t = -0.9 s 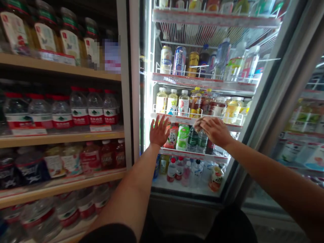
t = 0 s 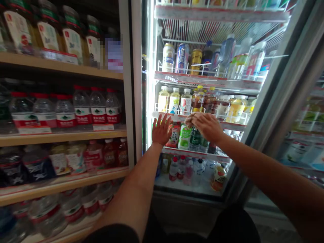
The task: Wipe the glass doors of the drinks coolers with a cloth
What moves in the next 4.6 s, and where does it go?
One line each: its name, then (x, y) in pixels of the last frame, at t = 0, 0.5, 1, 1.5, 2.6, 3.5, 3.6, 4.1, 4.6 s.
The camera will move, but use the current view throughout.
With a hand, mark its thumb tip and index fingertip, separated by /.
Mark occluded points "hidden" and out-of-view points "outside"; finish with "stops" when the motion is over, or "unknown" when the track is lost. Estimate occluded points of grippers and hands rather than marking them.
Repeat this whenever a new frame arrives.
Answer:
crumpled beige cloth: (191, 121) (195, 105) (189, 115) (202, 123) (198, 132) (182, 135) (186, 139) (203, 144) (219, 132)
left hand: (171, 127)/(170, 116) (171, 128)/(170, 117) (171, 128)/(170, 117) (171, 128)/(170, 117) (179, 112)/(179, 100) stops
right hand: (195, 125)/(190, 121) (197, 116)/(192, 106) (194, 121)/(188, 115) (207, 127)/(201, 122) (202, 137)/(196, 133) (185, 143)/(181, 139) (188, 145)/(184, 142) (207, 147)/(201, 144) (223, 137)/(216, 133)

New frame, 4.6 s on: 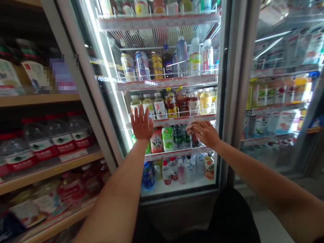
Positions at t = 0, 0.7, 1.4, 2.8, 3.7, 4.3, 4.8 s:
crumpled beige cloth: (193, 128) (203, 106) (173, 105) (179, 112) (168, 114) (161, 135) (171, 129)
right hand: (197, 132)/(190, 130) (205, 111)/(201, 106) (177, 110)/(170, 105) (182, 116)/(176, 112) (172, 120)/(164, 116) (163, 141)/(158, 141) (174, 133)/(168, 132)

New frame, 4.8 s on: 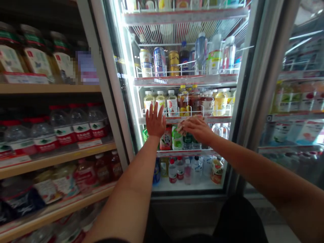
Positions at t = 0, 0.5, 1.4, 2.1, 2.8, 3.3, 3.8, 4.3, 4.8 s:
crumpled beige cloth: (184, 126) (199, 120) (214, 122) (220, 98) (196, 89) (176, 90) (172, 80) (190, 92) (210, 94)
right hand: (187, 131)/(181, 129) (204, 125)/(197, 122) (219, 123)/(212, 120) (224, 106)/(221, 95) (200, 99)/(192, 90) (181, 97)/(169, 88) (176, 93)/(163, 82) (196, 101)/(185, 92) (214, 102)/(206, 94)

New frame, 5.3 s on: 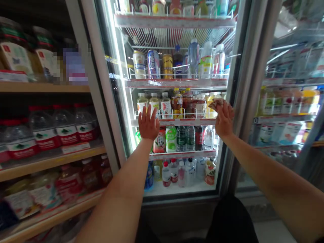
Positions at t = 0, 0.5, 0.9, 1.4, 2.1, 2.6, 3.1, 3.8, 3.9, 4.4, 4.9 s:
crumpled beige cloth: (218, 105) (213, 132) (180, 130) (181, 136) (176, 149) (177, 146) (180, 150) (152, 143) (158, 147) (155, 132) (165, 125)
left hand: (157, 120)/(156, 108) (157, 120)/(156, 108) (163, 124)/(161, 112) (174, 147)/(183, 139) (172, 157)/(179, 150) (175, 153)/(181, 146) (178, 157)/(184, 153) (152, 150)/(155, 141) (154, 153)/(158, 146) (152, 137)/(157, 130) (165, 131)/(168, 124)
right hand: (218, 115)/(216, 105) (214, 139)/(213, 127) (185, 137)/(175, 131) (195, 128)/(193, 117) (194, 131)/(200, 117) stops

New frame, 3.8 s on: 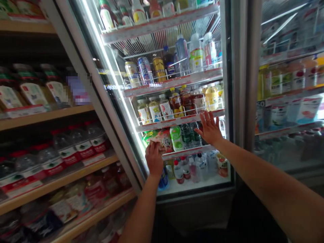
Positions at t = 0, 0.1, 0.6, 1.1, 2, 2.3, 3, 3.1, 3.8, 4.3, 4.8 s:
crumpled beige cloth: (157, 145) (164, 148) (159, 135) (166, 126) (169, 105) (182, 108) (179, 91) (176, 91) (155, 104) (156, 127) (160, 132)
left hand: (158, 152)/(160, 143) (161, 154)/(164, 147) (157, 140)/(160, 133) (167, 133)/(169, 125) (168, 115)/(172, 108) (179, 116)/(184, 110) (178, 102)/(183, 94) (175, 104)/(180, 95) (157, 115)/(159, 108) (153, 133)/(158, 127) (155, 139)/(161, 133)

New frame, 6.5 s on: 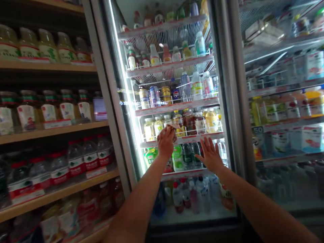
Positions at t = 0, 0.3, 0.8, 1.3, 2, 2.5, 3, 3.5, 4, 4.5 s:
crumpled beige cloth: (172, 130) (172, 127) (174, 125) (178, 137) (166, 144) (178, 159) (172, 157) (166, 157) (170, 164) (170, 164)
left hand: (172, 139)/(175, 130) (171, 136)/(174, 128) (172, 135)/(175, 127) (173, 144)/(177, 137) (165, 153)/(169, 146) (172, 163)/(178, 159) (169, 166)/(173, 160) (164, 169)/(167, 162) (164, 171)/(169, 165) (168, 173)/(172, 166)

